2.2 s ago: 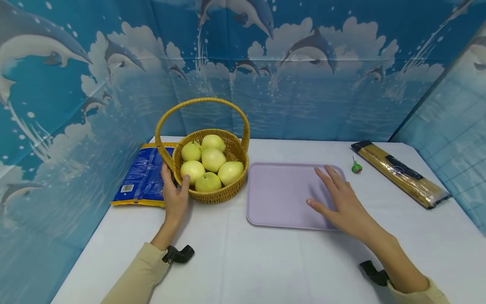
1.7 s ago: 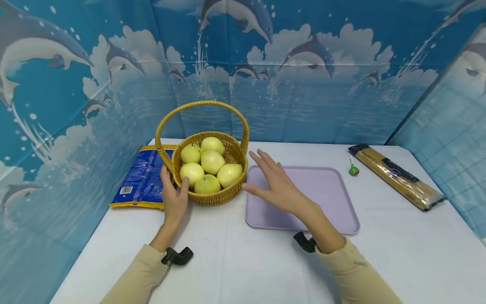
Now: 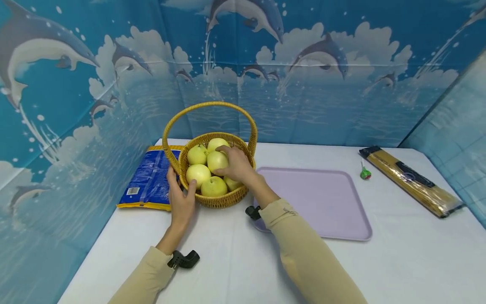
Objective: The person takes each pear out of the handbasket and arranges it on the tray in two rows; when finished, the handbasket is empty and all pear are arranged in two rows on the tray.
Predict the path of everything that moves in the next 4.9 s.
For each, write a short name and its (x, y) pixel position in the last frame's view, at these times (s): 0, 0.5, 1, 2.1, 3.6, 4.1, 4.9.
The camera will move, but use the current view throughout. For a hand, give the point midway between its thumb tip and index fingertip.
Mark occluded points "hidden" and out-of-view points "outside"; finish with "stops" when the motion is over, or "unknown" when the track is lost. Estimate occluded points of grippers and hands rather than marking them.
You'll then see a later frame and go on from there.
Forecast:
yellow-green pear: (218, 163) (223, 156) (257, 165) (265, 176) stops
right hand: (223, 160) (228, 154) (262, 162) (276, 171) (242, 170) (228, 162) (203, 170)

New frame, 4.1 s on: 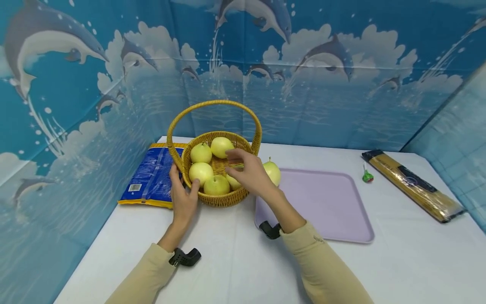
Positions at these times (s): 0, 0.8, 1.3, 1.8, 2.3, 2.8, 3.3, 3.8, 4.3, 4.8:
yellow-green pear: (200, 174) (199, 173) (202, 169) (230, 159) (279, 162) (302, 171) (305, 176) stops
right hand: (233, 161) (207, 168) (209, 166) (236, 154) (285, 158) (309, 168) (315, 170) (319, 168) (316, 160) (307, 158)

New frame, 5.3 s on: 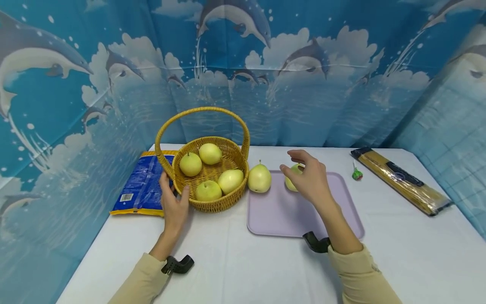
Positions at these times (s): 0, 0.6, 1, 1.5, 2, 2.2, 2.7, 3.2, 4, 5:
right hand: (293, 159) (287, 161) (287, 161) (286, 162) (287, 161) (288, 161) (283, 164) (274, 168) (214, 160) (197, 162)

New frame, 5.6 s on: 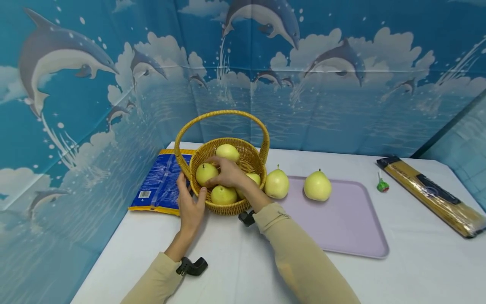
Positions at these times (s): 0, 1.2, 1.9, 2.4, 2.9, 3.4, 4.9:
yellow-green pear: (207, 175) (227, 160) (279, 183) (334, 183) (355, 182) (359, 190) (360, 189)
right hand: (213, 171) (233, 158) (285, 180) (342, 180) (364, 178) (369, 187) (368, 185)

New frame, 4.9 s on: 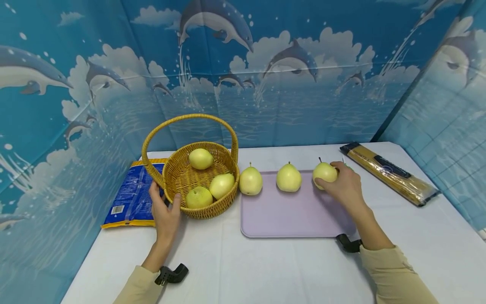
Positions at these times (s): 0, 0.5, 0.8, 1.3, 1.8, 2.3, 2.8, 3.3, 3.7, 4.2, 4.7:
yellow-green pear: (199, 198) (199, 198) (199, 198) (199, 198) (199, 198) (199, 198) (192, 196) (188, 195) (187, 194) (193, 183) (224, 186)
right hand: (332, 172) (335, 165) (328, 158) (295, 172) (248, 186) (211, 195) (203, 192) (194, 191) (192, 191) (196, 180) (229, 185)

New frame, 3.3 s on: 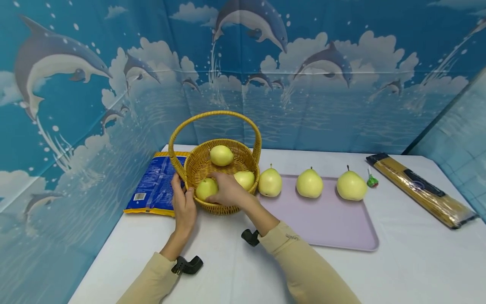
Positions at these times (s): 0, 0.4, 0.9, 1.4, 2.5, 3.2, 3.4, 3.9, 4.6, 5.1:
yellow-green pear: (207, 190) (207, 189) (214, 179) (246, 186) (270, 221) (273, 221) (273, 220) (270, 221) stops
right hand: (214, 187) (213, 187) (218, 177) (252, 185) (279, 221) (282, 208) (282, 214) (278, 215) (282, 190) (251, 164)

